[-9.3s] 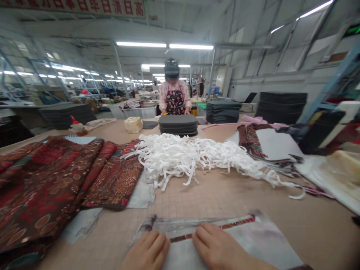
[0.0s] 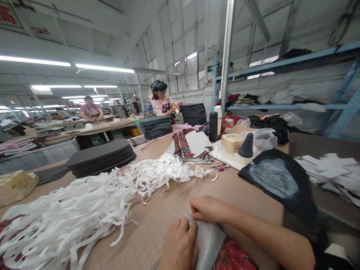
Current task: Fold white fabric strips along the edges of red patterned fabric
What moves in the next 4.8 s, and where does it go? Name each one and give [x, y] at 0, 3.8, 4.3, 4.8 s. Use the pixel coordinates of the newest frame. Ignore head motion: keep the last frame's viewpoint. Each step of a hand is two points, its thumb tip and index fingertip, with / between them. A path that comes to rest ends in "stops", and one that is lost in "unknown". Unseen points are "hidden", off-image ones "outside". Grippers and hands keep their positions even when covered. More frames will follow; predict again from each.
red patterned fabric panel with white backing: [210, 248] outside hidden hidden
right hand: [195, 217]/[194, 216] outside [96, 223]/[93, 229] [130, 198]/[130, 205]

